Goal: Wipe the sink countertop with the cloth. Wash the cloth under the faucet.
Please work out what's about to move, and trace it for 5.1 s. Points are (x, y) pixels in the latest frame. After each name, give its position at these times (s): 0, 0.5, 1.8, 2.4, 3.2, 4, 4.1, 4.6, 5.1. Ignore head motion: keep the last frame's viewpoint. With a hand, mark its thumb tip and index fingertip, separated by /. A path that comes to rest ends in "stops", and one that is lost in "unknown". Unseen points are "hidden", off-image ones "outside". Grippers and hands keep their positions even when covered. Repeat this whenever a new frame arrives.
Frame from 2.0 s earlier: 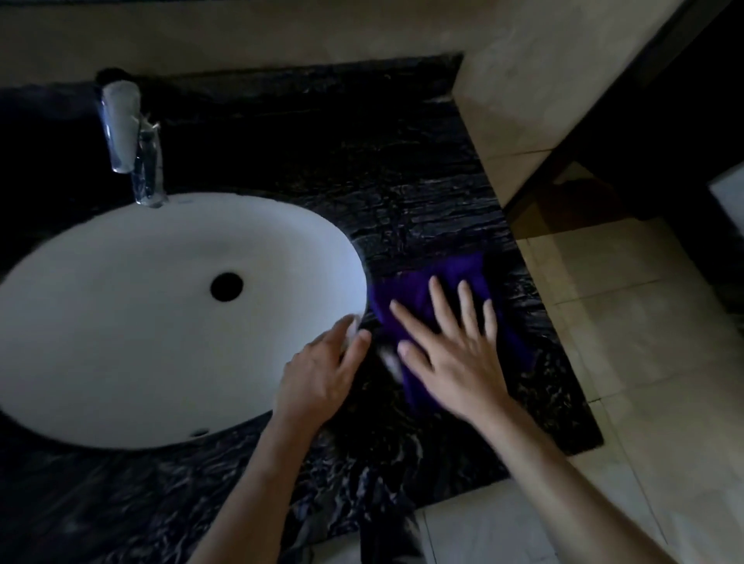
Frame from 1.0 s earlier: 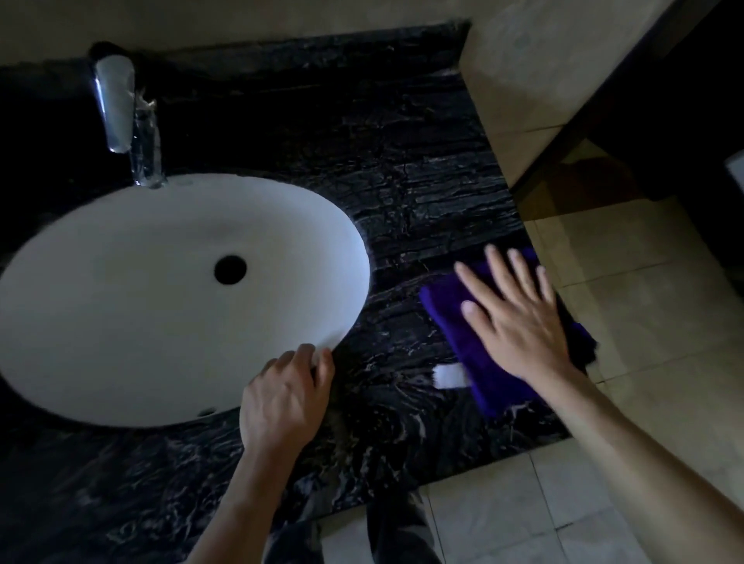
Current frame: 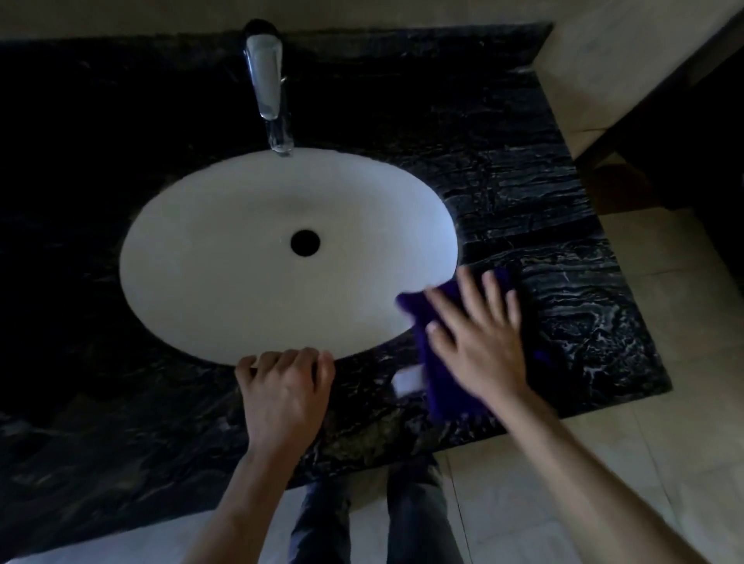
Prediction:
purple cloth: (471, 345) (482, 340) (498, 213) (500, 215) (501, 216) (448, 220) (423, 215) (320, 222) (301, 228)
chrome faucet lever handle: (265, 73) (265, 73) (265, 73) (266, 71) (262, 51) stops
left hand: (316, 357)/(311, 382) (414, 311)/(398, 337) (278, 152)/(288, 153) (270, 105)/(289, 114) (278, 194)/(290, 192) (376, 237)/(388, 236) (361, 221)/(380, 228) (270, 208)/(281, 203) (260, 219)/(249, 221)
right hand: (433, 327)/(434, 290) (445, 330)/(446, 292) (470, 212)/(475, 181) (475, 210)/(478, 183) (440, 239)/(481, 204) (454, 208)/(445, 198) (438, 196)/(430, 199) (364, 195)/(354, 194) (342, 202)/(345, 171)

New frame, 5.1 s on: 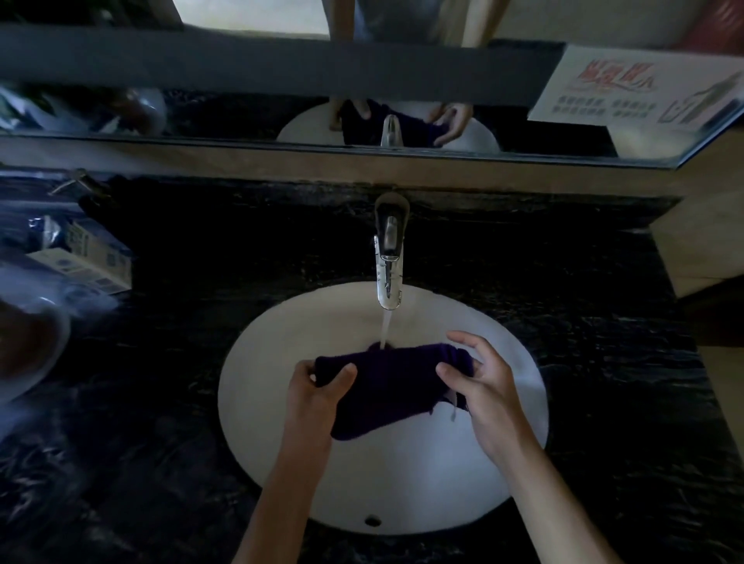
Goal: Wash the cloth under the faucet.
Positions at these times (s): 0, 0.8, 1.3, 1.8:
purple cloth: (392, 386) (385, 361) (394, 348) (391, 342)
left hand: (354, 369)/(343, 365) (344, 349)/(348, 359) (356, 343)/(355, 338) (347, 332)/(343, 314)
right hand: (437, 368)/(444, 336) (430, 358)/(428, 341) (455, 345)/(446, 335) (441, 337)/(435, 324)

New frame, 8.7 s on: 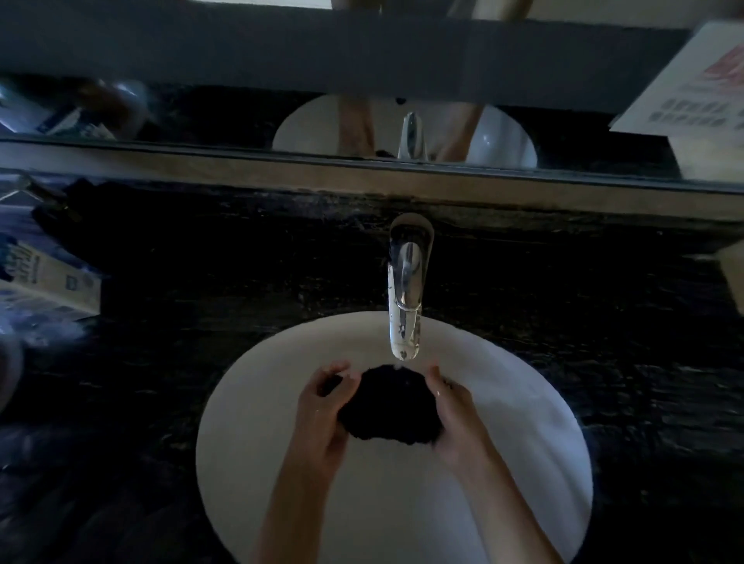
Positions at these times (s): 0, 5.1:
right hand: (421, 360)/(404, 378) (390, 337)/(388, 349)

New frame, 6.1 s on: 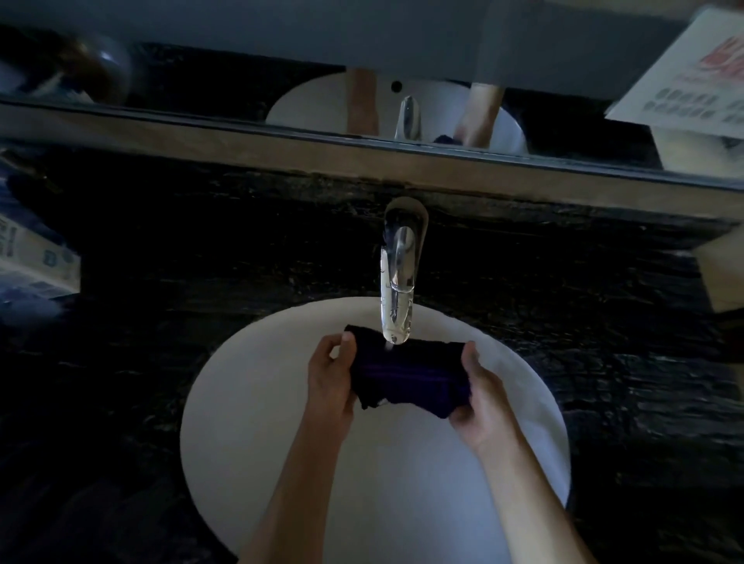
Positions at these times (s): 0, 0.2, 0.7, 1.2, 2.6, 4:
purple cloth: (407, 374) (403, 369) (389, 362) (385, 367) (380, 367) (389, 399)
left hand: (351, 335)/(362, 344) (362, 348)/(359, 336) (350, 367)/(375, 372) (368, 336)/(374, 328) (368, 334)/(389, 338) (387, 412)/(381, 360)
right hand: (464, 343)/(435, 348) (435, 368)/(418, 349) (401, 360)/(393, 341) (418, 366)/(405, 346) (395, 296)/(391, 323) (396, 365)/(383, 369)

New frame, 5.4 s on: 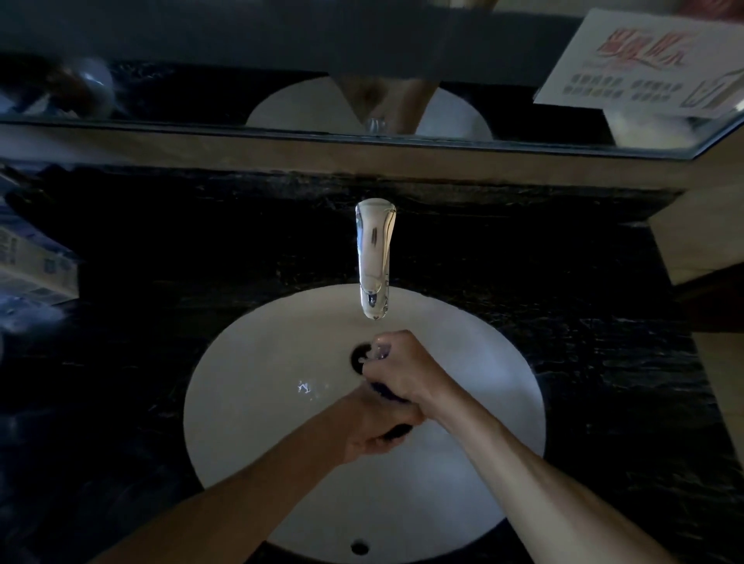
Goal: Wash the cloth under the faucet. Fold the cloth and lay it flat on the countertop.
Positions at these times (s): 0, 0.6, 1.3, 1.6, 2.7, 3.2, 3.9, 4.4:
purple cloth: (392, 398) (384, 398) (383, 401) (392, 412) (436, 466) (619, 513) (674, 525) (676, 524)
left hand: (421, 422)/(414, 411) (400, 412)/(395, 414) (407, 424)/(400, 421) (392, 414)/(382, 414) (456, 493)/(415, 440) (555, 472)/(554, 450) outside/(632, 518) (622, 527)/(616, 523)
right hand: (370, 370)/(378, 369) (376, 370)/(375, 374) (366, 363)/(377, 365) (378, 372)/(373, 370) (447, 494)/(457, 446) (718, 547)/(702, 490) (724, 548)/(723, 533) (740, 540)/(740, 535)

